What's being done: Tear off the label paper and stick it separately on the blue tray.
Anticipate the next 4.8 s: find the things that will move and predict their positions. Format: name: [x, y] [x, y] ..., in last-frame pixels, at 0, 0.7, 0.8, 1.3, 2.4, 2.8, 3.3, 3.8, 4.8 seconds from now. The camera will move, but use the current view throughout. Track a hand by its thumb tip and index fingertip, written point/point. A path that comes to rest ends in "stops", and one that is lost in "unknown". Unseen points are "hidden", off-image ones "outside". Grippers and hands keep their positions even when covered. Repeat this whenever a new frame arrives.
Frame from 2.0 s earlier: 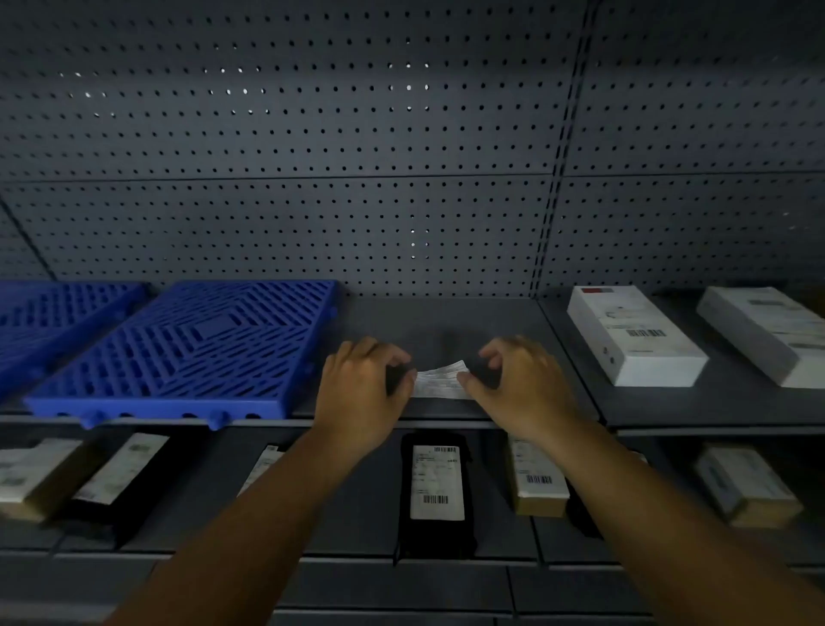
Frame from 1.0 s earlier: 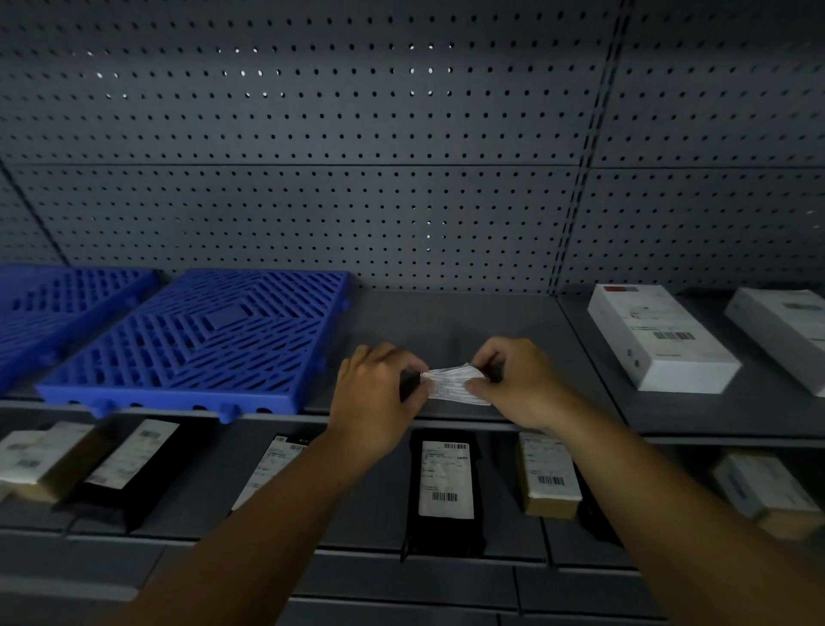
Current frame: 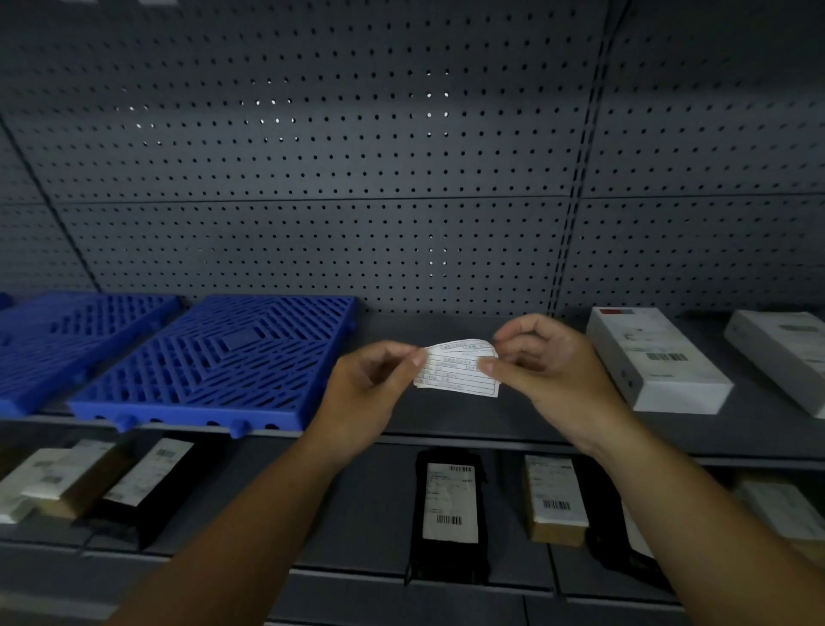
white paper label: [458, 373] [397, 366] [378, 368] [306, 368] [207, 389] stops
white paper label: hidden hidden hidden [161, 344] [71, 366] outside outside outside outside
white paper label: hidden hidden hidden [172, 329] [83, 352] outside outside outside outside
left hand: [421, 358]/[427, 361] [348, 358]/[352, 359] [324, 360]/[332, 356] [118, 343]/[127, 344] [45, 359]/[57, 358] outside outside outside outside
right hand: [480, 364]/[493, 344] [424, 377]/[431, 355] [406, 379]/[415, 362] [315, 375]/[320, 366] [112, 361]/[128, 362] [22, 366]/[23, 370] outside outside outside

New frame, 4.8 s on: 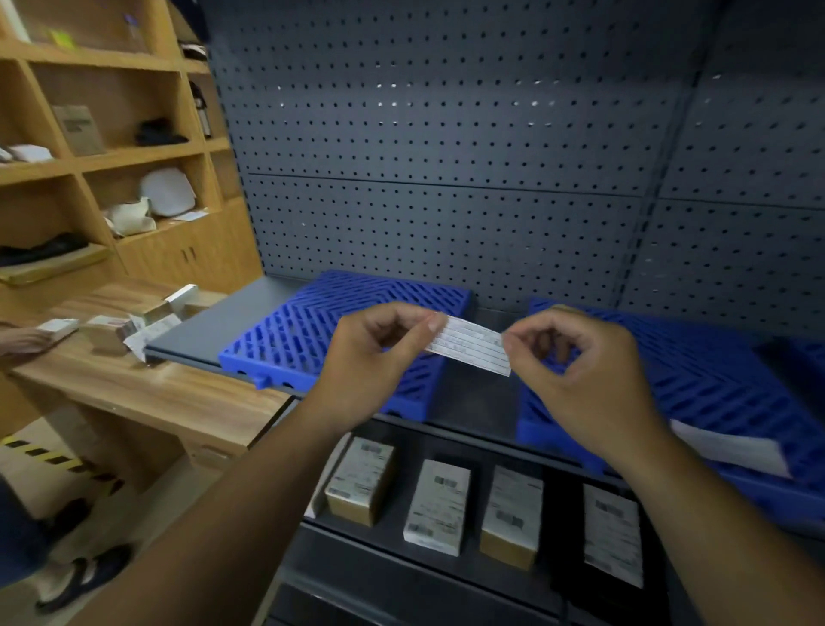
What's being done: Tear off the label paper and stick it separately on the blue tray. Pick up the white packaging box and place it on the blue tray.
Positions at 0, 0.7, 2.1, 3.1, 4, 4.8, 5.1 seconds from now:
white paper label: [469, 345] [341, 363] hidden hidden hidden hidden hidden
left hand: [431, 326]/[439, 329] [312, 341]/[308, 350] unknown
right hand: [508, 346]/[509, 349] [371, 358]/[364, 359] unknown

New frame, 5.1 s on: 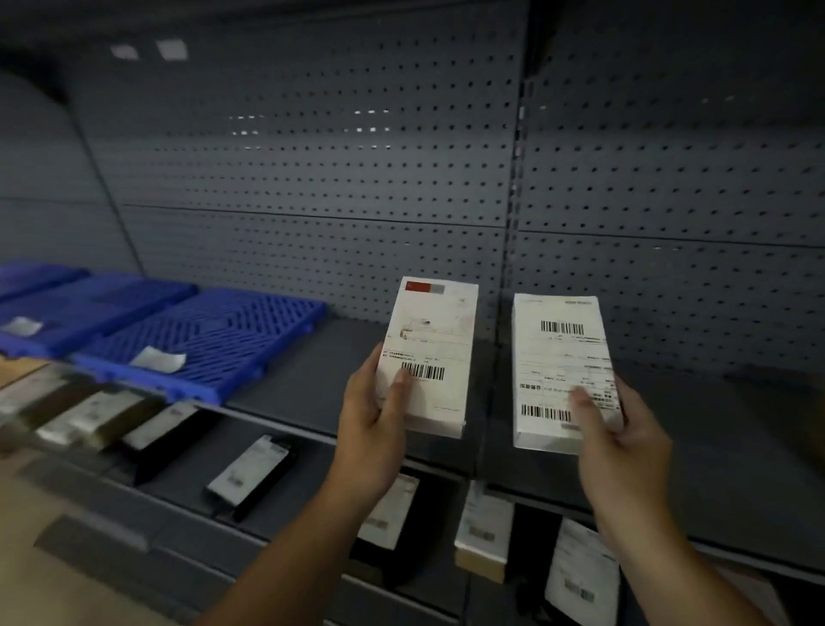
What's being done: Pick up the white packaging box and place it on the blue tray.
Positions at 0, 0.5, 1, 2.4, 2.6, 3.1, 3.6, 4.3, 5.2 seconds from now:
white box with red and blue mark: [428, 355] [191, 332] [84, 294] [60, 281] [63, 287] [64, 291] [57, 285] stops
white box with two barcodes: [563, 372] [296, 332] [169, 289] [91, 288] [92, 288] [81, 289] stops
left hand: [401, 367]/[410, 336] [152, 345]/[155, 321] [46, 299]/[49, 283] [25, 275]/[36, 271] [24, 277]/[41, 273] [20, 277]/[42, 273] [4, 268]/[34, 258] [154, 352]/[211, 334] outside
right hand: [569, 390]/[580, 368] [300, 345]/[295, 341] [170, 290]/[159, 293] [89, 281]/[92, 287] [82, 279]/[101, 293] [71, 280]/[92, 301] [58, 289]/[93, 284] [230, 393]/[265, 381] outside

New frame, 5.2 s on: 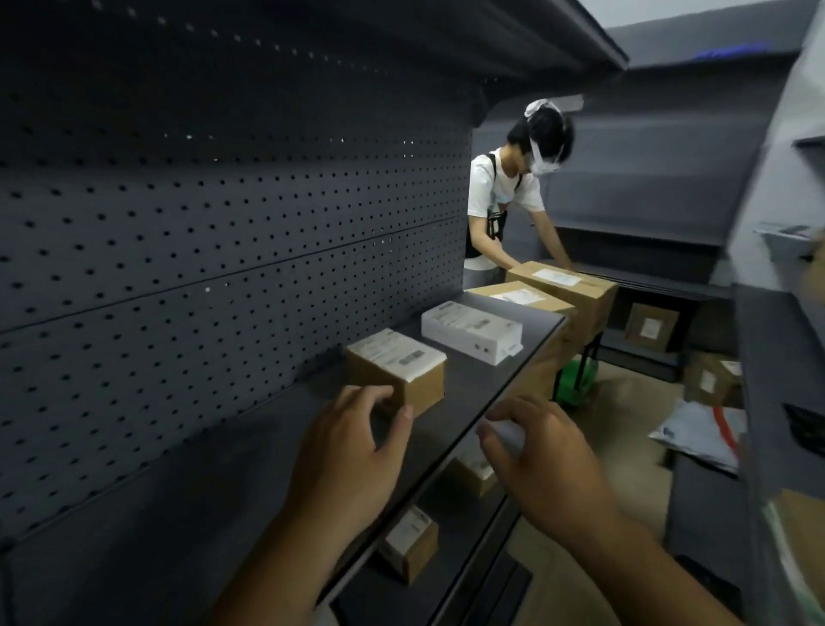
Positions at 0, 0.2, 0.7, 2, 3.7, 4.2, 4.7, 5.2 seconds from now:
white box with hang tab: [472, 332] [472, 332] [472, 332] [454, 321] hidden hidden hidden hidden
left hand: [409, 396]/[400, 382] [411, 360]/[398, 350] [410, 339]/[345, 348] [419, 369]/[394, 346] unknown
right hand: [481, 422]/[483, 416] [484, 378]/[484, 370] [482, 311]/[486, 306] [469, 318]/[465, 308] unknown

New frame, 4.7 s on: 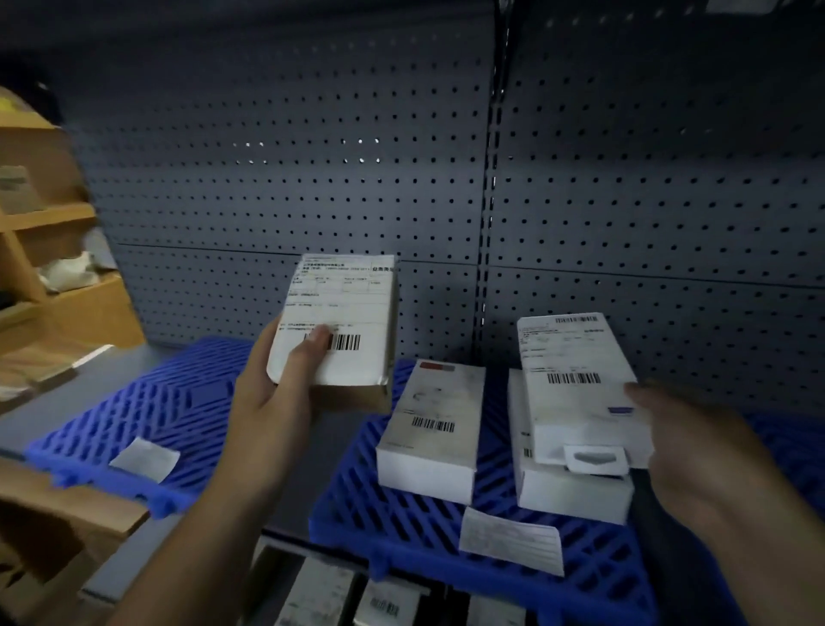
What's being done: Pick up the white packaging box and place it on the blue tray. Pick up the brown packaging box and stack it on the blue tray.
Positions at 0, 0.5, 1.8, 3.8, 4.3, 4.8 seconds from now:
brown box with white label: [338, 329] [339, 323] hidden hidden [237, 378] [237, 378]
white box with hang tab: [580, 388] [587, 416] hidden [572, 388] stops
left hand: [319, 331]/[329, 308] [303, 315]/[314, 301] unknown
right hand: [623, 387]/[609, 385] [618, 407]/[592, 399] unknown

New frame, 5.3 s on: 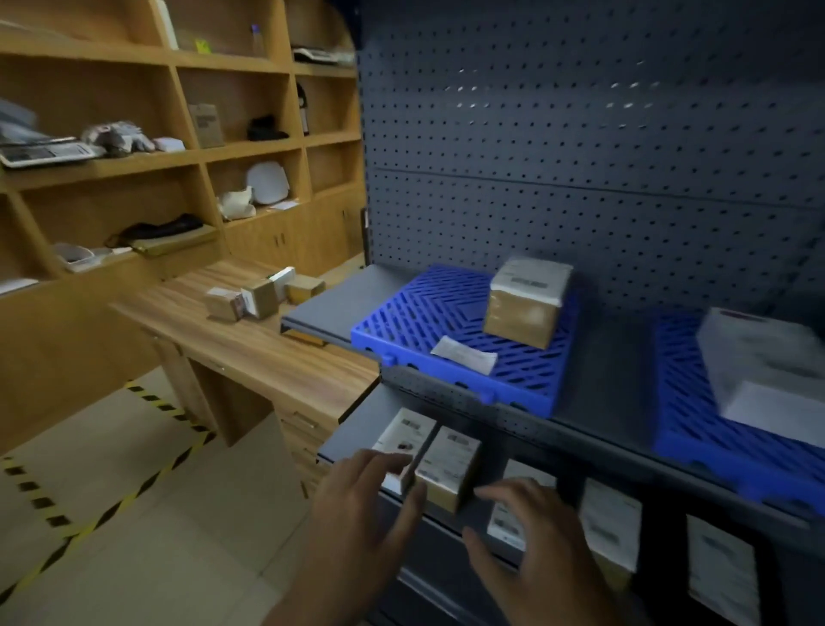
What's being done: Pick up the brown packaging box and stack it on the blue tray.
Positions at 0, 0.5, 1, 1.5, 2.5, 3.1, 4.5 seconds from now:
white box with orange logo: [402, 447] [402, 447] [401, 443] [377, 435] [227, 265] [343, 245] [494, 244]
small brown box with white label: [449, 466] [449, 466] [443, 457] [419, 454] [341, 261] [440, 282] [399, 232]
left hand: [422, 483]/[414, 460] [387, 444]/[380, 430] [408, 464]/[385, 442] [372, 427]/[370, 432] [196, 268]/[195, 261] [319, 237]/[317, 230] [440, 212]/[481, 213]
right hand: [459, 534]/[466, 509] [440, 460]/[472, 467] [438, 455]/[472, 471] [420, 448]/[432, 462] [348, 245]/[362, 268] [440, 251]/[464, 281] [428, 225]/[502, 218]

